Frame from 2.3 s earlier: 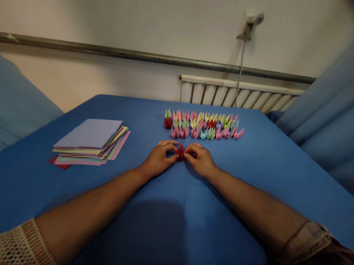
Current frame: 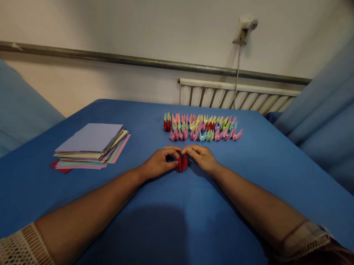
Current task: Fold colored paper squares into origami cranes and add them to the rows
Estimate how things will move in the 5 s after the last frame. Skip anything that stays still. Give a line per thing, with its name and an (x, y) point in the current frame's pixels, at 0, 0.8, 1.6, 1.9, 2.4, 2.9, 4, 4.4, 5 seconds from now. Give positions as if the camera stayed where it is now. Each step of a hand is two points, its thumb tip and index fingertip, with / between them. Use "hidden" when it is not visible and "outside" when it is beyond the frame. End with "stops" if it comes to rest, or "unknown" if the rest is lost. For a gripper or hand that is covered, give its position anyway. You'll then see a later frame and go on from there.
red origami crane: (181, 163) (178, 156) (176, 157) (175, 157) (176, 156) (176, 157) (165, 134) stops
left hand: (181, 164)/(181, 163) (176, 157)/(176, 157) (175, 158)/(173, 155) (174, 156)/(172, 154) (173, 155)/(174, 156) (173, 156)/(173, 158) (163, 134)/(163, 134) stops
right hand: (186, 150)/(183, 154) (184, 156)/(184, 156) (181, 160)/(179, 154) stops

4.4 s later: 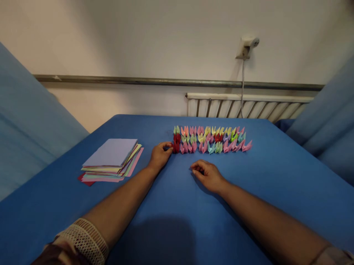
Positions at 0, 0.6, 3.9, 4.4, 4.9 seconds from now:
lavender paper square: (111, 152) (111, 152) (114, 141) (186, 166) (190, 168)
left hand: (173, 148)/(173, 148) (173, 148)/(173, 147) (118, 150)/(115, 151) (175, 165)/(168, 160) (180, 166)/(177, 163)
right hand: (194, 171)/(191, 169) (194, 172)/(191, 169) (194, 169)/(190, 168) (200, 160)/(192, 162) (198, 160)/(197, 157)

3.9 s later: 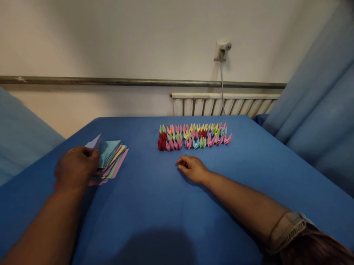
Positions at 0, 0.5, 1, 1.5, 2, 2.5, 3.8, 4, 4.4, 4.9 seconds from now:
lavender paper square: (93, 145) (168, 162) (173, 164) (177, 176) (172, 168) (175, 167) (166, 172) (168, 170) (168, 173) (169, 174)
left hand: (98, 154)/(95, 155) (158, 162)/(151, 158) (164, 164)/(162, 162) (163, 177)/(171, 175) (167, 174)/(163, 174) (165, 175)/(173, 172) (166, 172)/(167, 167) (165, 170)/(164, 173) (166, 171)/(164, 179) (166, 172)/(168, 175)
right hand: (180, 166)/(176, 165) (183, 156)/(176, 159) (182, 156)/(182, 154) (178, 162)/(179, 159) (177, 180)/(176, 166) (180, 172)/(184, 158) (180, 173)/(177, 174) (175, 175)/(175, 165) (177, 169)/(178, 175) (176, 171)/(178, 175)

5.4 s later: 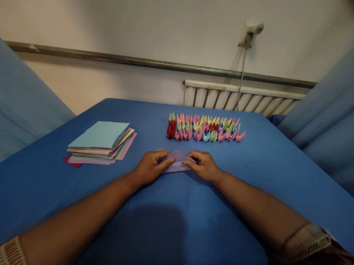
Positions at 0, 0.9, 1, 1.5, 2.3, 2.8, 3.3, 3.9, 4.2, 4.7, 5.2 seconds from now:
lavender paper square: (177, 163) (177, 162) (177, 160) (176, 150) (174, 152) (174, 151) (177, 152) (175, 152) (175, 151) (177, 151) (179, 151)
left hand: (175, 159)/(175, 163) (176, 160)/(174, 164) (176, 162)/(174, 163) (171, 153)/(171, 149) (177, 194)/(173, 163) (181, 185)/(179, 158) (181, 186)/(179, 160) (166, 182)/(155, 164) (173, 167)/(168, 143) (180, 181)/(176, 157) (188, 168)/(184, 149)
right hand: (183, 162)/(184, 163) (185, 159)/(187, 165) (185, 157)/(187, 162) (182, 166)/(176, 157) (180, 172)/(175, 161) (181, 171)/(176, 161) (199, 158)/(200, 155) (183, 172)/(187, 166) (184, 167)/(185, 162) (187, 164)/(187, 161) (186, 164)/(182, 158)

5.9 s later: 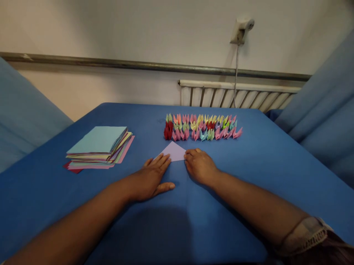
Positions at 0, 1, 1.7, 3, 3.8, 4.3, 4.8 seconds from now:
lavender paper square: (173, 152) (177, 152) (177, 162) (175, 157) (178, 157) stops
left hand: (173, 187)/(173, 161) (170, 163)/(177, 149) (166, 179)/(173, 176) (165, 163)/(157, 165) (177, 183)/(175, 157) (172, 163)/(171, 147) (174, 165)/(173, 166)
right hand: (186, 160)/(184, 159) (188, 159)/(182, 149) (188, 166)/(181, 151) (189, 158)/(194, 156) (186, 161)/(193, 157) (185, 164)/(190, 163) (183, 163)/(185, 161)

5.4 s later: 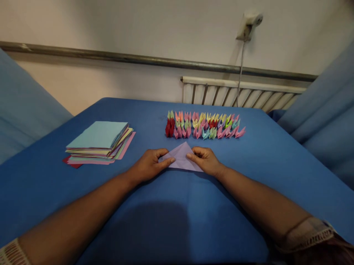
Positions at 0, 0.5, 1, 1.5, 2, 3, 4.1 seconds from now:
lavender paper square: (182, 158) (183, 153) (184, 151) (184, 149) (180, 162) (171, 154) (173, 155)
left hand: (175, 159)/(169, 165) (173, 159)/(171, 159) (168, 155)/(167, 150) (166, 151)/(165, 147) (173, 159)/(170, 164) (183, 179)/(181, 155) (190, 188)/(182, 158)
right hand: (187, 156)/(193, 161) (189, 150)/(197, 157) (192, 148)/(196, 154) (193, 148)/(196, 153) (186, 160)/(191, 165) (177, 179)/(171, 165) (203, 171)/(201, 161)

